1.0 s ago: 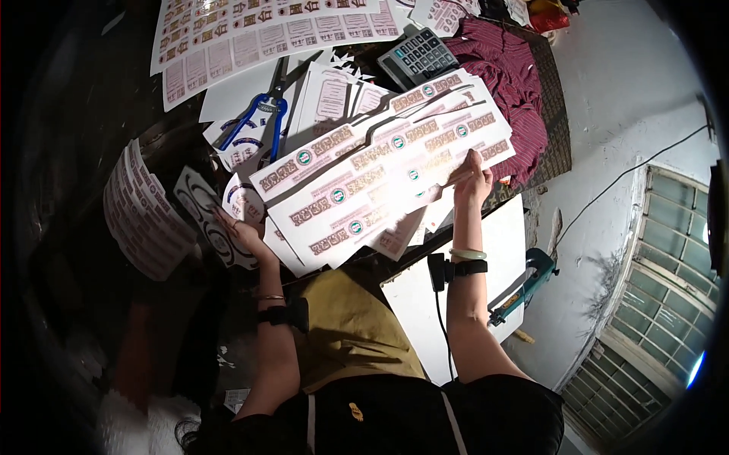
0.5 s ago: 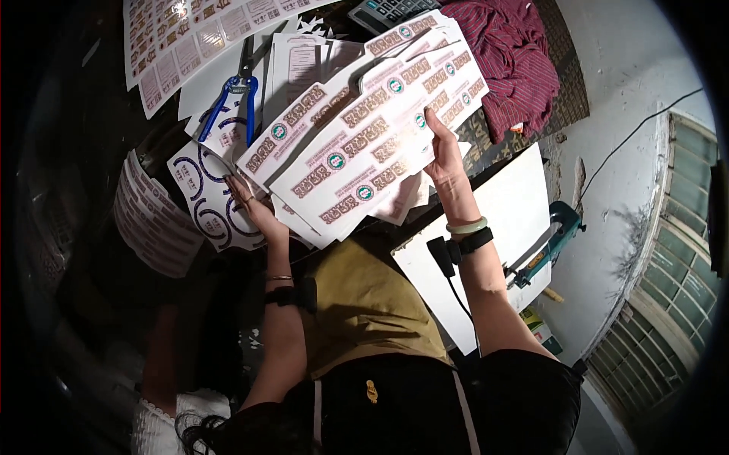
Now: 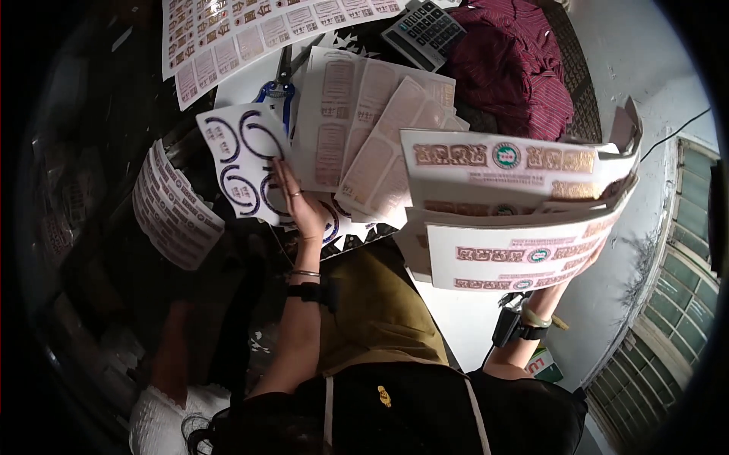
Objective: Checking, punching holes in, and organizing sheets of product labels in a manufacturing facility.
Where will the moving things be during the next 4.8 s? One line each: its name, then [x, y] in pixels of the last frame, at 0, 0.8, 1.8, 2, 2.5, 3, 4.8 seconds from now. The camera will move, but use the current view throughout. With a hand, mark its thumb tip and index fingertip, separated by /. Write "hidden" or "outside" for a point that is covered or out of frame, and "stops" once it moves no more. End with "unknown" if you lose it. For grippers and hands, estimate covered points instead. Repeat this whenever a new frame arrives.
stack of label sheets with green round logos: [515, 210] [476, 232] [423, 158] [419, 162] [407, 145] [396, 107] [397, 76]
white sheet with purple arc labels: [248, 163] [269, 179] [277, 179] [268, 170] [279, 8] outside outside
pile of pale pink label sheets: [382, 134] [382, 134] [382, 134] [382, 134] [382, 134] [382, 134] [364, 96]
left hand: [303, 187]/[283, 160] [313, 180]/[303, 159] [285, 165]/[237, 139] [259, 166]/[248, 155] outside [385, 103]/[348, 43] [325, 104]/[312, 48]
right hand: [576, 250]/[592, 234] [554, 214]/[531, 189] [454, 158]/[451, 145] [451, 158]/[448, 147] [439, 141]/[433, 131] [426, 114]/[438, 110] [462, 134]/[452, 139]

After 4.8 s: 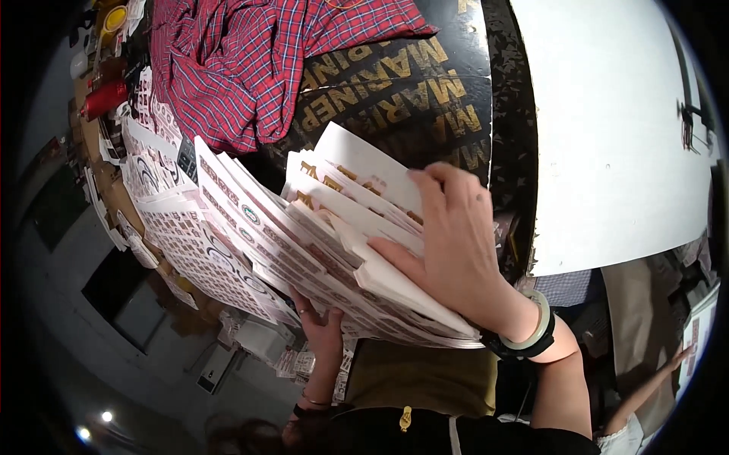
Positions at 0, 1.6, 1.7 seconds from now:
stack of label sheets with green round logos: [313, 262] [328, 279] [336, 268]
pile of pale pink label sheets: [362, 199] [430, 238] [444, 224]
left hand: [339, 303]/[294, 284] [384, 318]/[339, 296] [388, 317]/[342, 292]
right hand: [376, 267]/[399, 231] [452, 295]/[450, 285] [494, 300]/[489, 286]

